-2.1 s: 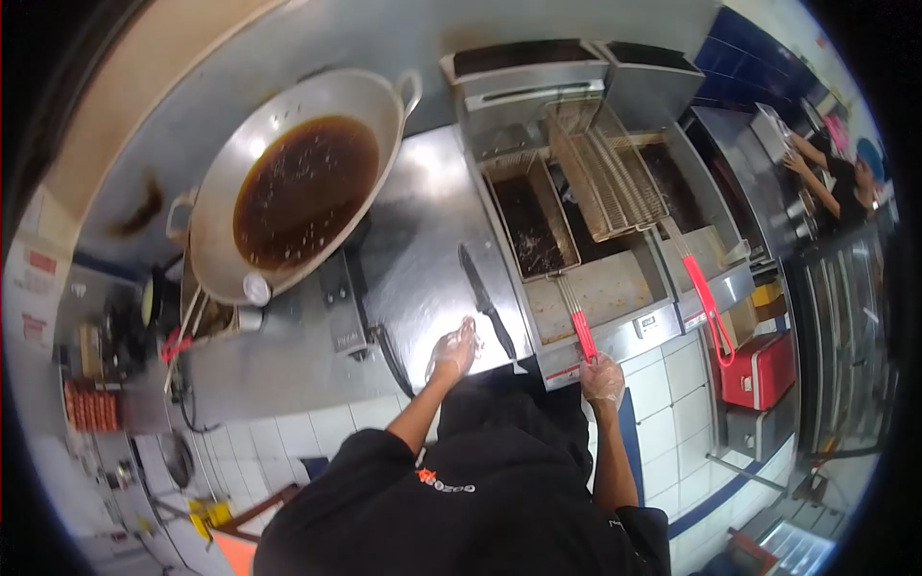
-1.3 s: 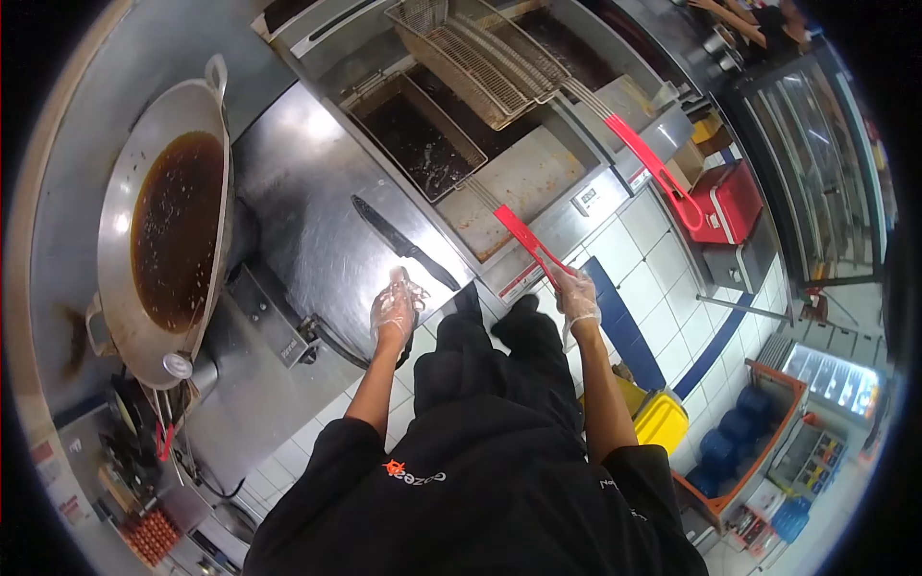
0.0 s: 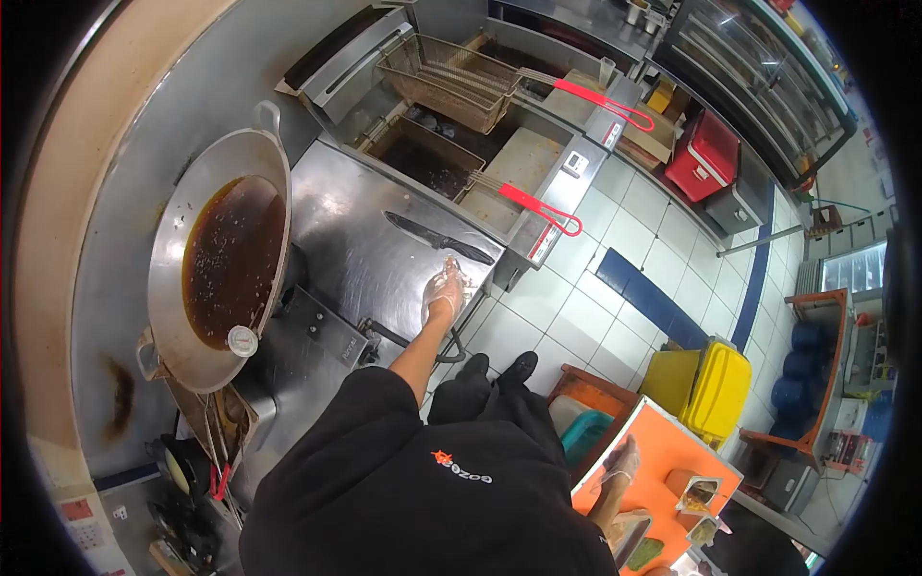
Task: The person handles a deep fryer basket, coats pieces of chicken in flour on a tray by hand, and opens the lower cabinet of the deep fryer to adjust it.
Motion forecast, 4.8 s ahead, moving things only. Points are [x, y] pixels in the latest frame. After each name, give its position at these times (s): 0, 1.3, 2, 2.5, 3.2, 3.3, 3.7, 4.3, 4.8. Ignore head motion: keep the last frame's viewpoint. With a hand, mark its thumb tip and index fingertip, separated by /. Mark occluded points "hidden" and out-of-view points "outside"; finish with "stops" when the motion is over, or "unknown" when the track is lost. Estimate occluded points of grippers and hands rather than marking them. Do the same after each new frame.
clear plastic chicken bag: hidden [614, 572] [613, 544] [600, 561] outside outside outside outside outside
left hand: [447, 258]/[462, 282] [554, 420]/[541, 432] [534, 507]/[513, 511] [558, 520]/[538, 526] [585, 574]/[591, 566] [584, 561]/[588, 553] outside outside/[611, 572] outside/[610, 567]
right hand: [635, 432]/[628, 450] outside [611, 554]/[619, 557] outside outside outside outside outside outside

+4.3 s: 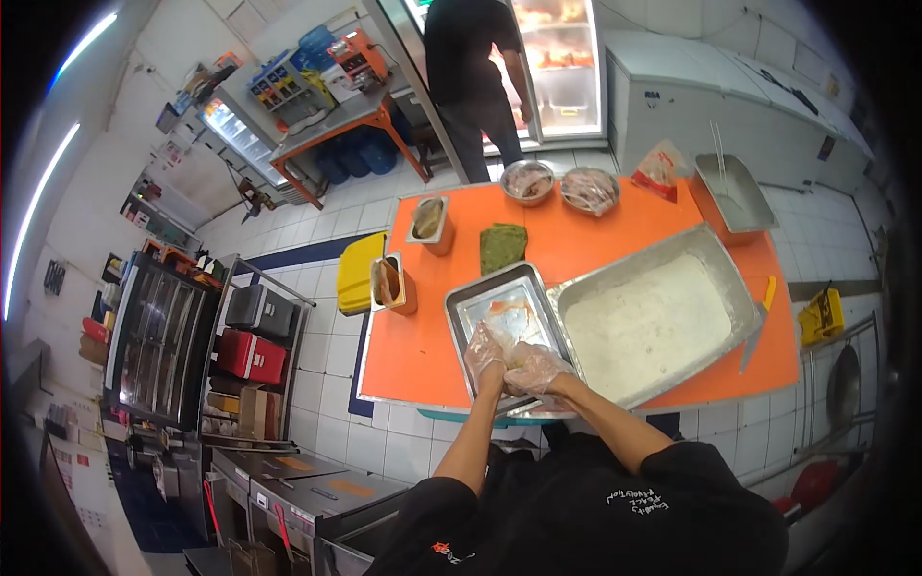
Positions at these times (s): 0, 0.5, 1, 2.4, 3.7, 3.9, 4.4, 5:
clear plastic chicken bag: [511, 360] [508, 352] [501, 349] [512, 378] [485, 346] [489, 332] [579, 325] [618, 330]
left hand: [483, 323]/[481, 323] [486, 326]/[484, 324] [474, 325]/[480, 327] [487, 353]/[486, 361] [432, 359]/[436, 340] [476, 389]/[455, 328] [571, 349]/[573, 293] [618, 331]/[612, 294]
right hand: [507, 374]/[516, 356] [501, 379]/[503, 374] [495, 383]/[506, 376] [501, 348]/[530, 351] [501, 300]/[502, 312] [513, 281]/[518, 262] [641, 283]/[624, 279] [626, 322]/[627, 317]

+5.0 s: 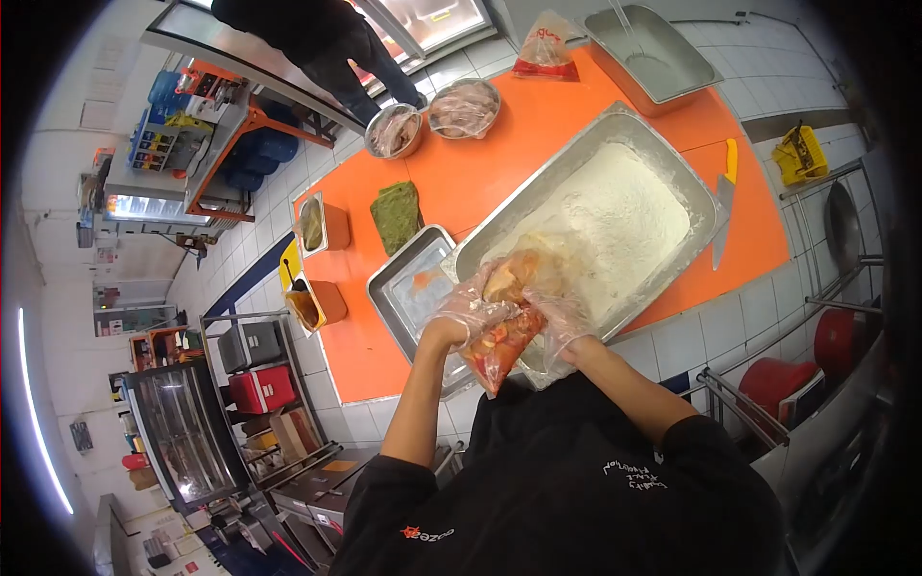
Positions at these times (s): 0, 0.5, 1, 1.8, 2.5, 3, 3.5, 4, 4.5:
clear plastic chicken bag: [516, 310] [514, 313] [522, 316] [531, 321] [536, 320] [539, 319] [541, 318] [538, 307] [534, 306]
left hand: [515, 312]/[502, 259] [512, 321]/[510, 266] [522, 329]/[532, 277] [528, 325]/[537, 275] [545, 320]/[532, 280] [546, 323]/[532, 296] [558, 313]/[530, 267] [531, 324]/[515, 295] [527, 318]/[514, 298]
right hand: [527, 291]/[537, 269] [544, 276]/[539, 272] [545, 273]/[532, 267] [549, 284]/[555, 278] [549, 294]/[537, 286] [547, 292]/[530, 290] [561, 287]/[541, 288] [556, 279]/[547, 272] [534, 318]/[523, 313]

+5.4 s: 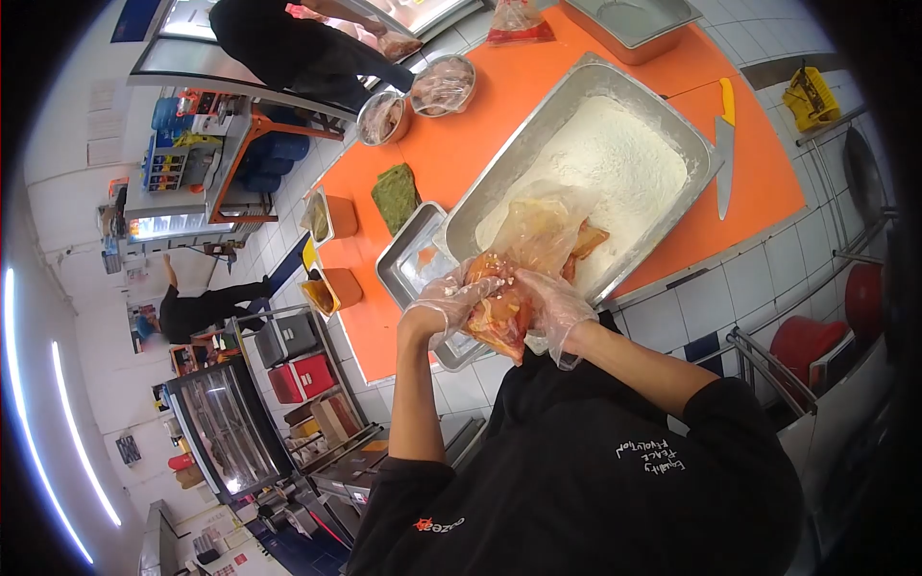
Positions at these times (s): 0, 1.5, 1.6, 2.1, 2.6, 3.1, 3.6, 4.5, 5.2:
clear plastic chicken bag: [521, 271] [527, 261] [526, 264] [520, 266] [514, 268] [509, 261] [515, 278] [511, 289] [507, 304]
left hand: [496, 279]/[494, 266] [503, 294]/[479, 268] [499, 303]/[478, 266] [500, 289]/[479, 262] [495, 291]/[480, 255] [489, 283]/[471, 252] [479, 267]/[478, 261] [484, 300]/[483, 274] [506, 253]/[499, 237]
right hand: [522, 274]/[516, 269] [498, 310]/[500, 287] [497, 312]/[501, 289] [504, 293]/[503, 290] [489, 318]/[488, 292] [489, 312]/[490, 308] [493, 306]/[489, 325] [532, 269]/[530, 268] [523, 283]/[521, 276]

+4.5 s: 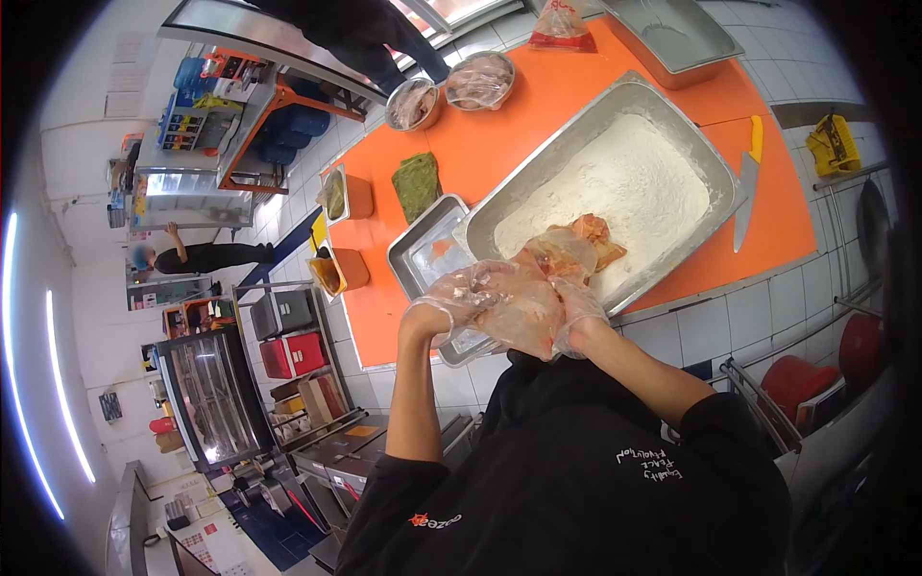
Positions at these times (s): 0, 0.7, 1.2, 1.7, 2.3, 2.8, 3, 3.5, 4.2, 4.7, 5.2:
clear plastic chicken bag: [530, 292] [524, 307] [524, 299] [537, 305] [541, 306] [513, 289] [448, 310] [334, 357] [260, 363] [241, 371] [239, 371]
left hand: [507, 300]/[506, 274] [531, 257]/[524, 239] [531, 259]/[525, 234] [521, 278]/[523, 258] [543, 286]/[540, 262] [424, 320]/[408, 288] [350, 379]/[350, 361] [336, 442]/[337, 432] [268, 398]/[261, 394] [241, 381]/[245, 372] [237, 373]/[245, 371]
right hand: [552, 276]/[549, 274] [543, 288]/[541, 281] [559, 268]/[561, 255] [554, 277]/[547, 271] [563, 276]/[556, 275] [528, 280]/[538, 243] [453, 317]/[460, 278] [334, 362]/[335, 343] [261, 366]/[265, 364] [247, 378]/[245, 370] [245, 379]/[240, 374]

